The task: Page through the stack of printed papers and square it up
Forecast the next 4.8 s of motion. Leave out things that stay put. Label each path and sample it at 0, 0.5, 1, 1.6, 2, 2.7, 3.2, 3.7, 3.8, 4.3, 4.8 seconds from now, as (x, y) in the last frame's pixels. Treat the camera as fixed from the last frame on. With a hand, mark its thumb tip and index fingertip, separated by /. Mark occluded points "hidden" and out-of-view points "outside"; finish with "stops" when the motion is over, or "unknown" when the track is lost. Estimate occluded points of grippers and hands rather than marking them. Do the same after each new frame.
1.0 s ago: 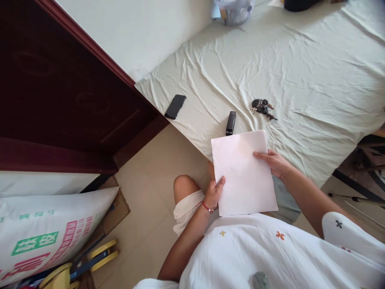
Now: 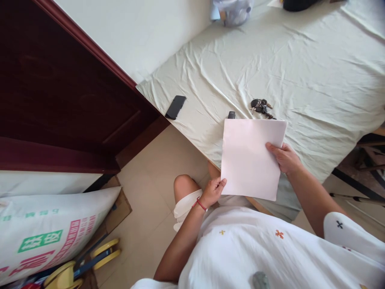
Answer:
stack of printed papers: (251, 158) (246, 165) (244, 169) (246, 170) (247, 171) (245, 169) (244, 171) (246, 165) (247, 167) (251, 170) (248, 168)
blank white sheet of paper: (251, 158) (246, 165) (244, 169) (246, 170) (247, 171) (245, 169) (244, 171) (246, 165) (247, 167) (251, 170) (248, 168)
left hand: (228, 179)/(222, 188) (222, 157)/(221, 167) (219, 156)/(219, 159) (218, 147)/(221, 149) (223, 147)/(221, 154) (225, 142)/(225, 146) (224, 142)/(225, 148) (218, 139)/(218, 137) (216, 138)/(218, 134) (223, 138)/(223, 138) (224, 135)/(223, 134)
right hand: (263, 145)/(264, 148) (260, 148)/(260, 155) (257, 151)/(256, 159) (260, 142)/(255, 145) (255, 136)/(249, 131) (249, 132)/(242, 128) (251, 135)/(248, 138) (257, 147)/(257, 150) (256, 149)/(257, 152) (257, 146)/(260, 152) (259, 144)/(261, 146)

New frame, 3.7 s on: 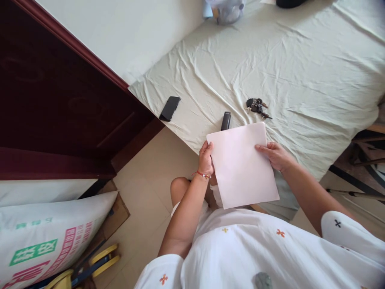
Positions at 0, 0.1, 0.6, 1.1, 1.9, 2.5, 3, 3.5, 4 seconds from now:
stack of printed papers: (242, 166) (244, 168) (248, 170) (246, 166) (247, 162) (257, 169) (236, 159) (245, 159) (238, 159)
blank white sheet of paper: (242, 166) (243, 168) (248, 171) (245, 169) (246, 166) (255, 168) (235, 157) (243, 157) (274, 140)
left hand: (213, 141)/(214, 139) (212, 140)/(213, 135) (219, 139)/(220, 139) (220, 136)/(219, 135) (223, 133)/(229, 131) (214, 147)/(214, 145) (216, 155)/(215, 161) stops
right hand: (253, 148)/(254, 151) (252, 150)/(253, 152) (253, 147)/(256, 153) (255, 144)/(258, 146) (257, 142)/(257, 144) (272, 149)/(272, 157) (247, 141)/(252, 141) (258, 143)/(264, 150) (295, 136)/(295, 137)

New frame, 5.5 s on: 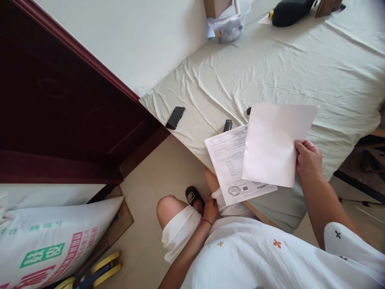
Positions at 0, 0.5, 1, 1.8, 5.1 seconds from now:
blank white sheet of paper: (275, 144) (264, 151) (262, 151) (249, 152) (252, 161)
left hand: (217, 200)/(216, 196) (221, 214)/(219, 207) (219, 215)/(220, 218) (202, 164)/(204, 162) (212, 144)/(212, 145)
right hand: (292, 143)/(294, 141) (281, 149)/(282, 147) (279, 149)/(280, 148) (267, 144)/(268, 146) (260, 144)/(262, 144)

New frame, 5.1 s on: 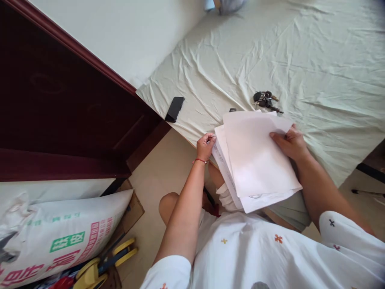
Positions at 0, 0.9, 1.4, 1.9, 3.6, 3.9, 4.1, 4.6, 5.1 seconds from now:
stack of printed papers: (253, 165) (249, 165) (248, 162) (248, 163) (244, 162) (243, 157) (244, 157) (251, 158) (252, 159)
blank white sheet of paper: (260, 154) (265, 140) (280, 128) (299, 113) (288, 129) (293, 121) (278, 131) (259, 148) (256, 149)
right hand: (270, 135)/(272, 135) (283, 126)/(285, 126) (315, 125)/(308, 122) (288, 125)/(288, 125) (290, 122)/(291, 126) (290, 122)/(292, 123) (286, 126)/(289, 125) (269, 136)/(274, 139) (267, 136)/(271, 139)

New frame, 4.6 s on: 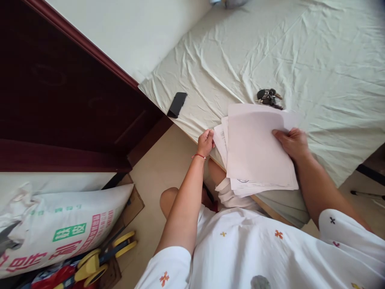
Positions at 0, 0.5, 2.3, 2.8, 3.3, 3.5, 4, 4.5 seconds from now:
blank white sheet of paper: (260, 146) (257, 147) hidden hidden hidden hidden (261, 138) (254, 145)

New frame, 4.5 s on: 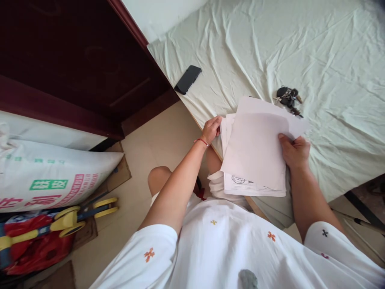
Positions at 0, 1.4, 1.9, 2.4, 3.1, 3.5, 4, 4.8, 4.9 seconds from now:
stack of printed papers: (253, 155) (248, 151) (252, 159) (250, 158) (242, 157) (250, 151) (244, 153) stops
blank white sheet of paper: (258, 144) hidden hidden (255, 141) (277, 130) (275, 138) (272, 147) (246, 152) (246, 152)

